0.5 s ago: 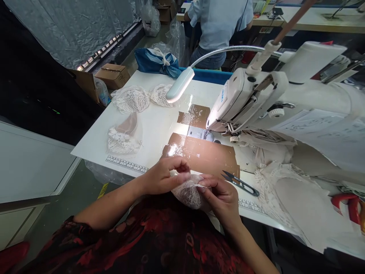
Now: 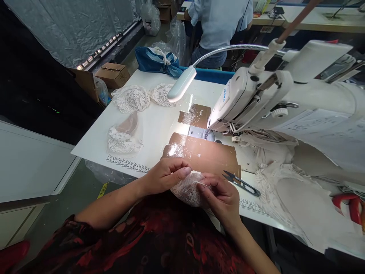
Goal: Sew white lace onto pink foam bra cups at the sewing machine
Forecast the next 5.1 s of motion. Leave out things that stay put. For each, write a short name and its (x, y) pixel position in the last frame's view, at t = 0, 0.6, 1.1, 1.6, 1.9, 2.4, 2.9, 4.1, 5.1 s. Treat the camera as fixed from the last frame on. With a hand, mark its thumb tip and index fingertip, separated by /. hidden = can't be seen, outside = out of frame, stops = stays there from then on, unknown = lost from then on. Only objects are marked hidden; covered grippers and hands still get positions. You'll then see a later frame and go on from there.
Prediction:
pink foam bra cup with white lace: (189, 189) (189, 191) (191, 189) (192, 188) (192, 189) (193, 191) (195, 193) (188, 135) (193, 135)
left hand: (190, 171)/(192, 175) (190, 176)/(192, 183) (191, 177)/(182, 182) (199, 191)/(200, 177) (195, 185)/(199, 179) (198, 178)/(195, 182) (202, 179)/(195, 178) (201, 149)/(200, 151) (206, 140)/(208, 139)
right hand: (199, 185)/(199, 186) (198, 187)/(198, 190) (201, 183)/(200, 184) (200, 182)/(199, 185) (201, 180)/(200, 185) (199, 179)/(200, 184) (201, 175)/(201, 180) (215, 148)/(210, 150) (214, 151)/(204, 143)

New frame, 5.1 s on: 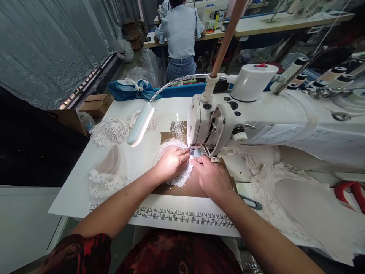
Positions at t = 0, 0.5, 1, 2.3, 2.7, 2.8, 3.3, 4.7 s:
pink foam bra cup with white lace: (174, 161) (174, 157) (175, 156) (153, 169) (113, 167) stops
pink foam bra cup with white lace: (305, 205) (305, 205) (305, 205) hidden (201, 180) (177, 222) (188, 222) (187, 213)
left hand: (190, 160)/(194, 157) (187, 157)/(192, 151) (179, 157)/(179, 145) (156, 185)/(156, 169) (144, 213)/(142, 175) (155, 248)/(169, 209) (154, 269)/(176, 206) (179, 234)/(174, 225)

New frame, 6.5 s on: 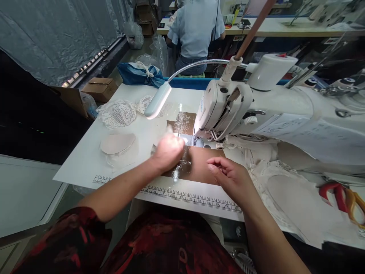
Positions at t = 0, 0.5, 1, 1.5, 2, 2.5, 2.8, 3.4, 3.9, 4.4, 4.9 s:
pink foam bra cup with white lace: (169, 147) (174, 145) (178, 142) (178, 141) (178, 140) (180, 159) (179, 153) (177, 147) (177, 154) (176, 152) (169, 149)
left hand: (178, 144)/(177, 151) (191, 160)/(186, 162) (194, 152)/(196, 154) (191, 148)/(196, 144) (183, 147)/(189, 143) (179, 149)/(181, 144) (181, 158)/(183, 154) (180, 150)/(182, 145) (180, 160)/(183, 156) (179, 155)/(181, 150) (170, 157)/(175, 158)
right hand: (210, 166)/(207, 164) (197, 161)/(192, 160) (201, 157)/(193, 151) (203, 159)/(194, 149) (201, 157)/(194, 151) (194, 162)/(187, 158) (194, 161)/(188, 158) (193, 161)/(188, 156) (194, 159)/(189, 153) (194, 154)/(191, 146) (196, 155)/(190, 152)

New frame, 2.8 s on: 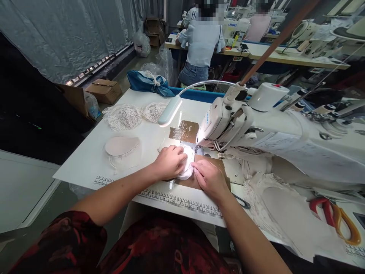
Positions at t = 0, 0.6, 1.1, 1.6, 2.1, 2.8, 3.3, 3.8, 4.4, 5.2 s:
pink foam bra cup with white lace: (181, 160) (179, 154) (179, 160) (178, 158) (172, 155) (176, 183) (177, 187) (177, 185) (178, 186) (178, 188)
left hand: (183, 164)/(185, 161) (182, 157)/(184, 152) (182, 166)/(185, 163) (181, 161)/(183, 157) (173, 162)/(177, 164) (189, 167)/(187, 165) (185, 168)/(175, 163) (183, 162)/(184, 155) (188, 165)/(188, 158) (188, 167)/(189, 160)
right hand: (195, 168)/(190, 165) (194, 168)/(189, 163) (195, 166)/(190, 160) (195, 162)/(192, 154) (197, 163)/(192, 160) (192, 169)/(190, 157) (195, 172)/(189, 166) (201, 163)/(198, 162) (192, 165)/(191, 169) (190, 166)/(186, 165)

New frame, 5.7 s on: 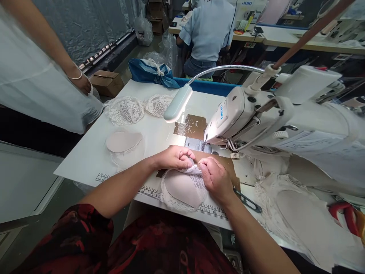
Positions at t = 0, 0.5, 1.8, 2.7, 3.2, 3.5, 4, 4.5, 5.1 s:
pink foam bra cup with white lace: (184, 188) (183, 188) (182, 184) (182, 184) (182, 177) (182, 180) (190, 179) (190, 178) (187, 167)
left hand: (194, 169)/(195, 161) (193, 168)/(194, 160) (190, 159)/(192, 150) (191, 163)/(194, 153) (194, 161)/(190, 148) (199, 162)/(192, 146) (192, 186)/(195, 176) (199, 170)/(205, 165) (196, 160)/(202, 150)
right hand: (201, 164)/(198, 167) (215, 172)/(212, 178) (204, 165)/(201, 162) (221, 177)/(226, 191) unknown

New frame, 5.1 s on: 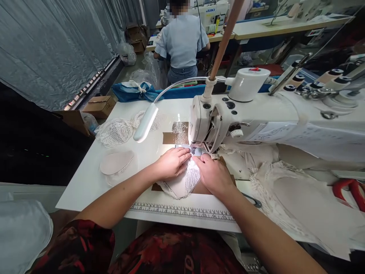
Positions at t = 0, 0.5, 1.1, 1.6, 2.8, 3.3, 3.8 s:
pink foam bra cup with white lace: (180, 175) (177, 170) (175, 170) (177, 171) (173, 168) (174, 168) (172, 158)
left hand: (187, 166)/(192, 155) (185, 169)/(191, 161) (184, 168)/(182, 171) (184, 176)/(191, 175) (186, 177)/(194, 175) (185, 175)/(193, 169) (185, 165)/(193, 163)
right hand: (202, 164)/(195, 162) (206, 165)/(198, 162) (200, 171)/(191, 168) (207, 187)/(195, 178) (206, 182)/(195, 174) (207, 182)/(196, 176) (204, 171)/(195, 169)

